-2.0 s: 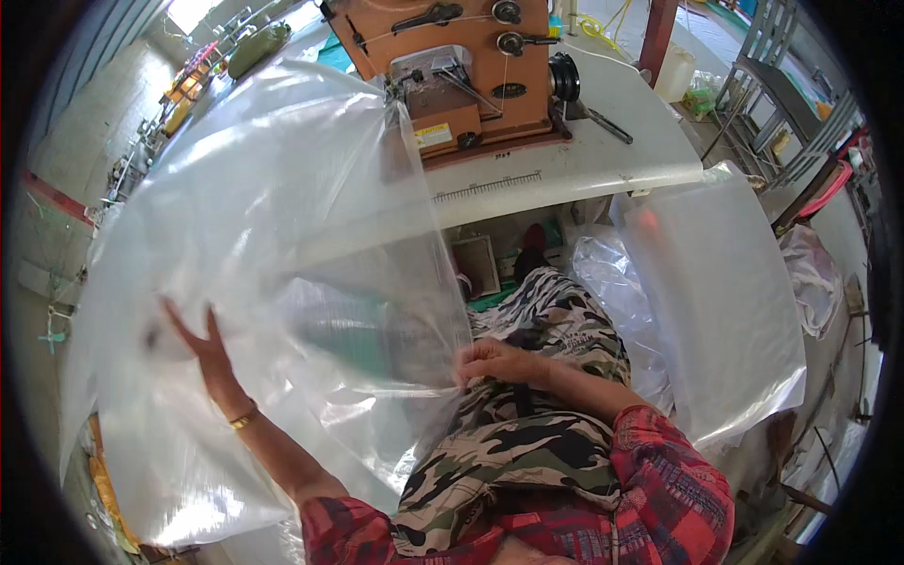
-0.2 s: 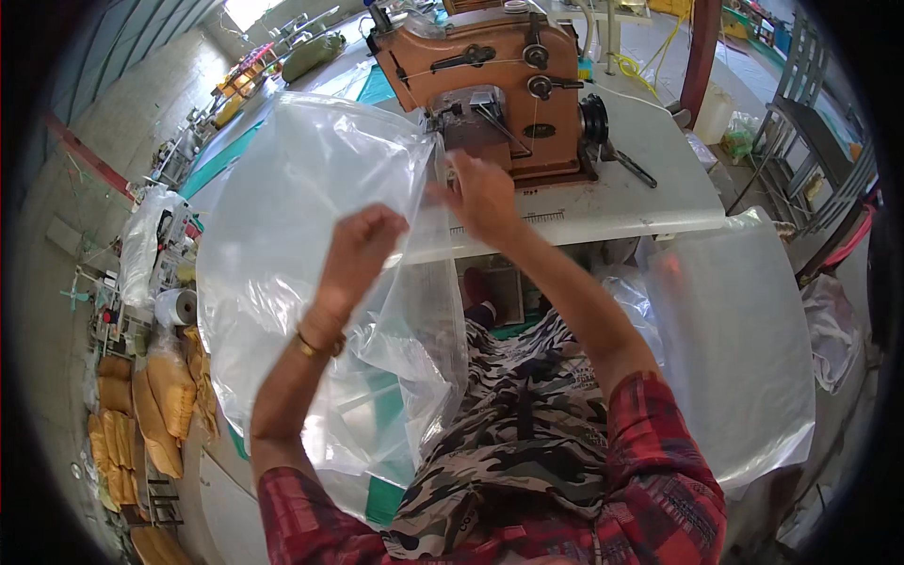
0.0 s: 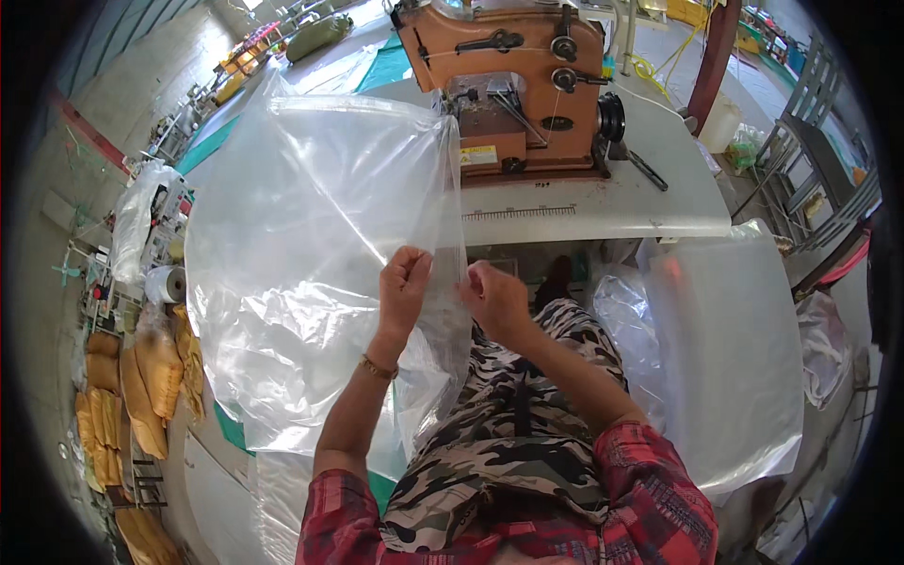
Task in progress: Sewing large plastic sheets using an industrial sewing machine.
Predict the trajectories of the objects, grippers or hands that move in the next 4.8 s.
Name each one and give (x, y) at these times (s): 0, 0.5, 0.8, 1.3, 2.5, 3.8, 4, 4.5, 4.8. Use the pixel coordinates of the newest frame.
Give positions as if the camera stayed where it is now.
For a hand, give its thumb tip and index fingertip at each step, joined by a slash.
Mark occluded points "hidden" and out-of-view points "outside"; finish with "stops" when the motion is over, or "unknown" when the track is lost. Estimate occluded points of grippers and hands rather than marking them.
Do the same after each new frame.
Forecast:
large translucent plastic sheet: (328, 268) (318, 273) (318, 271) (308, 255) (312, 257) (304, 258) (306, 256) (323, 262) (327, 254)
left hand: (427, 257)/(428, 265) (427, 253)/(436, 258) (427, 252)/(435, 259) (380, 232)/(382, 233) (411, 282)/(416, 248) (398, 248)/(398, 232) (396, 255)/(398, 231) (475, 256)/(477, 234) (459, 267)/(459, 242)
right hand: (456, 288)/(472, 278) (429, 306)/(440, 307) (431, 310)/(436, 306) (395, 252)/(400, 247) (440, 163)/(444, 159) (450, 144)/(444, 141) (450, 145)/(446, 142) (447, 149)/(442, 141) (450, 155)/(459, 134)

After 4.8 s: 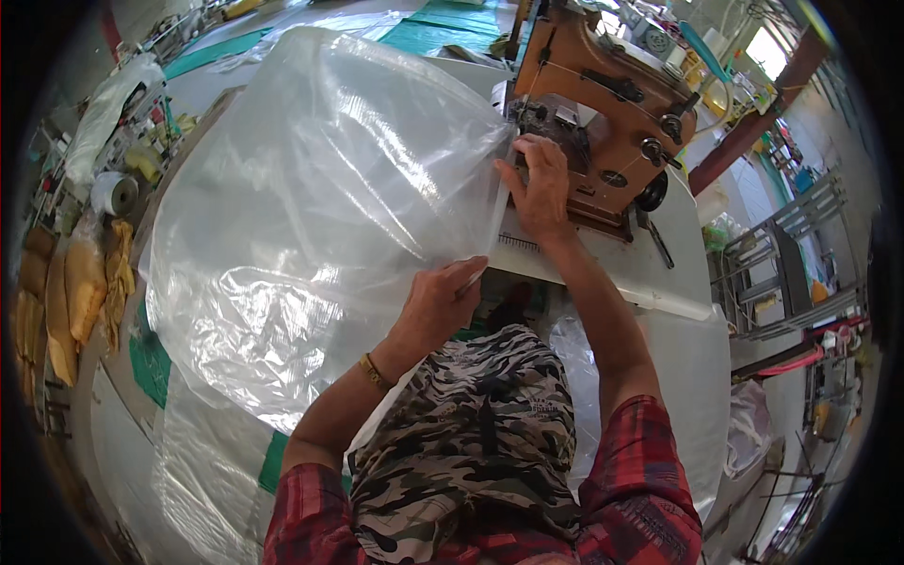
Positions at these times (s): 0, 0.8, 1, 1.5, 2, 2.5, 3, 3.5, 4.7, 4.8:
large translucent plastic sheet: (325, 226) (320, 216) (319, 218) (332, 221) (359, 201) (345, 201) (325, 232) (320, 241) (336, 245) (334, 244)
left hand: (476, 288)/(485, 261) (457, 278)/(463, 257) (458, 278)/(463, 256) (472, 282)/(484, 263) (479, 247)/(492, 229) (496, 200)/(497, 177) (404, 303)/(392, 280) (372, 298)/(372, 292) (410, 315)/(408, 308) (410, 317)/(408, 310)
right hand: (501, 164)/(518, 147) (507, 102)/(526, 76) (520, 32)/(533, 12) (497, 177)/(516, 193) (496, 178)/(495, 197) (504, 175)/(490, 193) (392, 354)/(408, 350) (398, 366)/(410, 360) (401, 381)/(401, 368) (411, 381)/(412, 366)

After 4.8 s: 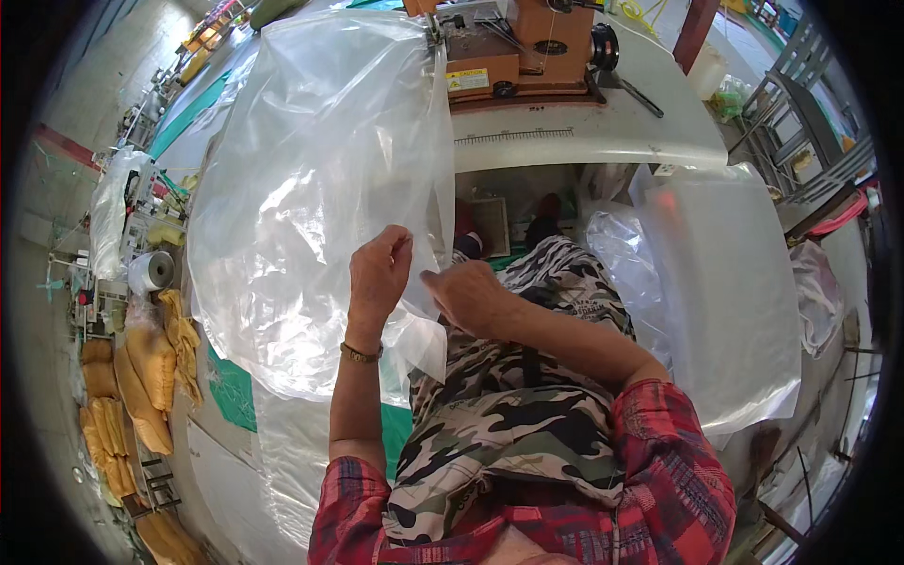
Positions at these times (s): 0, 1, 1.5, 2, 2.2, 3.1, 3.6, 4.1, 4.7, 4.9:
large translucent plastic sheet: (322, 205) (316, 206) (305, 190) (304, 219) (319, 227) (311, 241) (307, 244) (311, 243) (323, 186) (322, 175)
left hand: (408, 242)/(404, 236) (418, 250)/(422, 253) (378, 258)/(383, 248) (417, 277)/(422, 263) (427, 270)/(428, 261) (429, 254)/(419, 240) (412, 264)/(411, 239) (425, 251)/(421, 235) (445, 241)/(447, 230) (444, 194)/(445, 188)
right hand: (435, 305)/(432, 291) (432, 325)/(431, 315) (344, 210)/(344, 197) (399, 262)/(397, 261) (444, 208)/(450, 200) (437, 219)/(433, 209) (428, 174)/(427, 167) (427, 118)/(414, 101) (445, 120)/(445, 100) (441, 120)/(444, 102)

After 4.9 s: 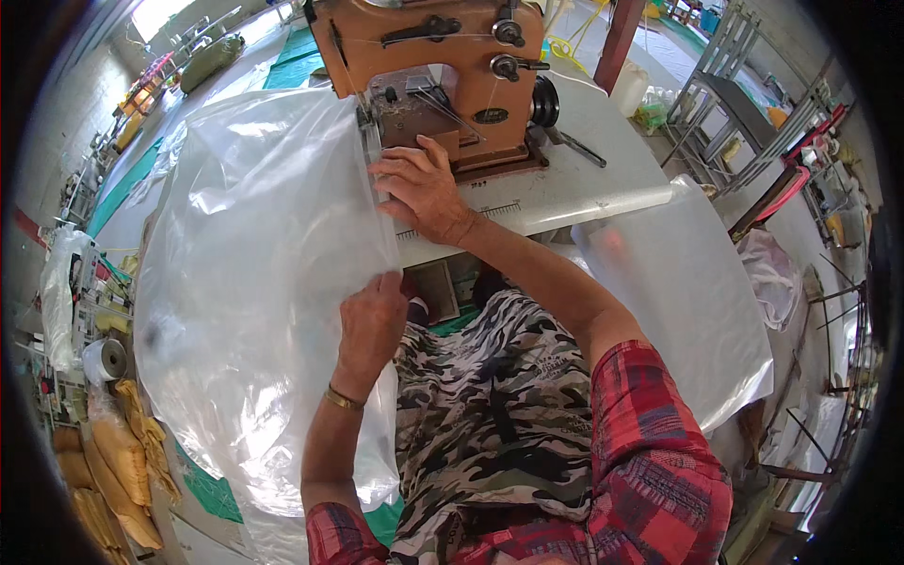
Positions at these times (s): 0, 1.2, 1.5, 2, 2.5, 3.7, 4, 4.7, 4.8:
large translucent plastic sheet: (266, 290) (272, 358) (267, 354) (272, 382) (278, 382) (283, 368) (271, 355) (266, 350) (271, 364)
left hand: (396, 294)/(396, 287) (366, 366)/(368, 363) (373, 381)/(369, 383) (397, 384)/(395, 387) (397, 383)/(391, 380) (395, 397)/(397, 391) (366, 401)/(366, 395) (400, 386)/(401, 383) (400, 381)/(400, 378)
right hand: (381, 212)/(383, 192) (404, 428)/(387, 420) (414, 418)/(407, 412) (425, 460)/(423, 452) (409, 429)/(413, 414) (408, 448)/(406, 440) (403, 411)/(396, 401) (348, 377)/(343, 361) (389, 366)/(387, 357)

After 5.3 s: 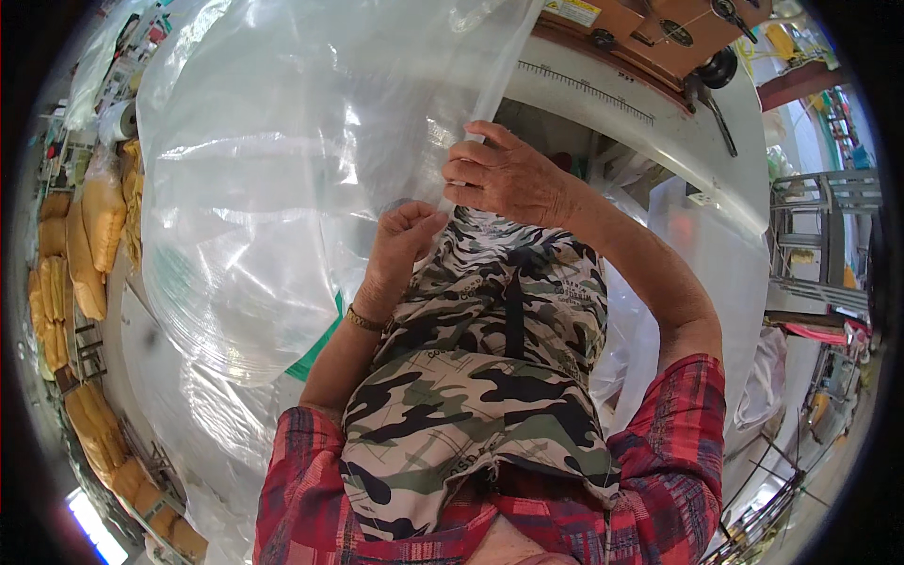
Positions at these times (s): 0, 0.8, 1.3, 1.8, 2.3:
large translucent plastic sheet: (290, 169) (283, 179) (298, 133) (328, 60) (321, 40)
left hand: (442, 219)/(439, 223) (422, 229)/(429, 193) (448, 226)/(460, 203) (464, 189)/(471, 184) (505, 64)/(498, 64)
right hand: (475, 193)/(456, 190) (475, 146)/(464, 135) (507, 57)/(503, 30) (523, 41)/(536, 28) (543, 25)/outside

